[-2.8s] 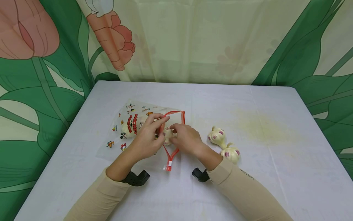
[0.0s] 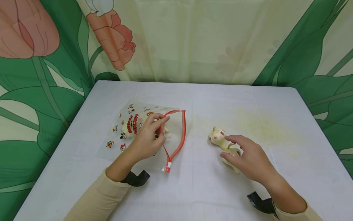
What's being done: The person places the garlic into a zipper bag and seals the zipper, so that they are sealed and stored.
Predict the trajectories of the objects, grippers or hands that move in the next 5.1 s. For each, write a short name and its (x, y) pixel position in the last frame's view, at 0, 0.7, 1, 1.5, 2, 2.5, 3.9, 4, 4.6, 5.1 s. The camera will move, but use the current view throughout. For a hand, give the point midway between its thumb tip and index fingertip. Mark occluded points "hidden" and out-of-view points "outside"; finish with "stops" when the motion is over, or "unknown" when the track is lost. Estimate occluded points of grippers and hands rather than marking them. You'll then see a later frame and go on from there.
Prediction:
white garlic bulb with purple marks: (231, 155) (231, 156) (231, 156) (229, 156) (229, 155) (227, 150) (197, 140) (194, 139) (178, 136) (170, 138)
right hand: (225, 146) (235, 155) (234, 157) (234, 158) (235, 157) (234, 153) (209, 144) (206, 143) (191, 140) (180, 142)

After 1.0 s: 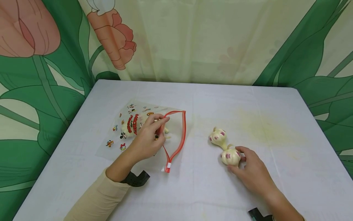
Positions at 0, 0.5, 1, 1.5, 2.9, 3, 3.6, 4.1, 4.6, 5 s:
white garlic bulb with purple marks: (231, 157) (230, 157) (229, 156) (227, 151) (197, 140) (194, 140) (179, 137) (170, 138) (167, 140) (167, 140)
right hand: (234, 158) (235, 159) (236, 158) (234, 154) (209, 144) (207, 143) (191, 141) (180, 142) (173, 143) (174, 140)

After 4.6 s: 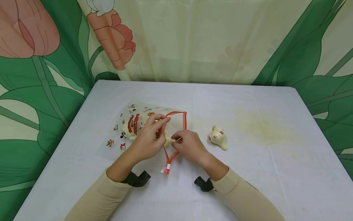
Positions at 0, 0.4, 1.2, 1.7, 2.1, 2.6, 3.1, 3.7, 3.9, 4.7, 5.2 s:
white garlic bulb with purple marks: (217, 136) (217, 136) (217, 136) (217, 136) (217, 136) (217, 136) (217, 136) (217, 135) (217, 135) (214, 133) (207, 134)
right hand: (173, 142) (174, 140) (168, 134) (168, 134) (177, 131) (201, 128) (221, 128) (219, 133) (219, 134) (216, 134) (208, 134)

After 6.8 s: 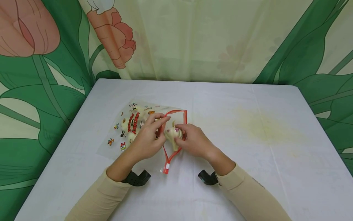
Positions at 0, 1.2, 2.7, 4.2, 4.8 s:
white garlic bulb with purple marks: (173, 133) (169, 141) hidden hidden hidden
right hand: (176, 134) (175, 143) (165, 139) (179, 149) (175, 149)

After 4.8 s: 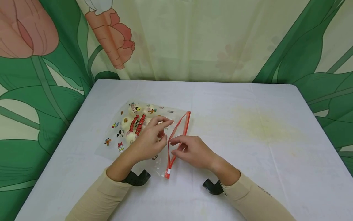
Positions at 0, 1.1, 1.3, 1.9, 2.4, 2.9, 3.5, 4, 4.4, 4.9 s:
clear cartoon-print zipper bag with red zip: (143, 132) (145, 133) (145, 134) (145, 134) (144, 134) (147, 135) (147, 135) (149, 135) stops
left hand: (170, 129) (169, 165) (170, 173) (170, 175) (166, 172) (166, 168) (167, 168) (165, 168) stops
right hand: (173, 149) (171, 151) (171, 151) (173, 148) (173, 149) (169, 164) (168, 165) (174, 157) (182, 149) (181, 147)

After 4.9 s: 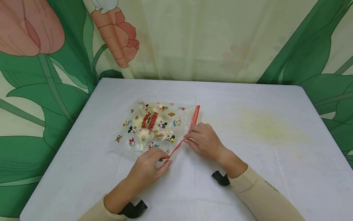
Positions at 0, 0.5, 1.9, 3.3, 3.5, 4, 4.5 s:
clear cartoon-print zipper bag with red zip: (156, 130) (156, 128) (159, 121) (158, 122) (158, 122) (163, 115) (161, 111)
left hand: (170, 161) (159, 152) (136, 131) (130, 119) (132, 117) (132, 114) (128, 120)
right hand: (187, 140) (188, 140) (210, 133) (190, 160) (189, 160) (193, 150) (196, 142)

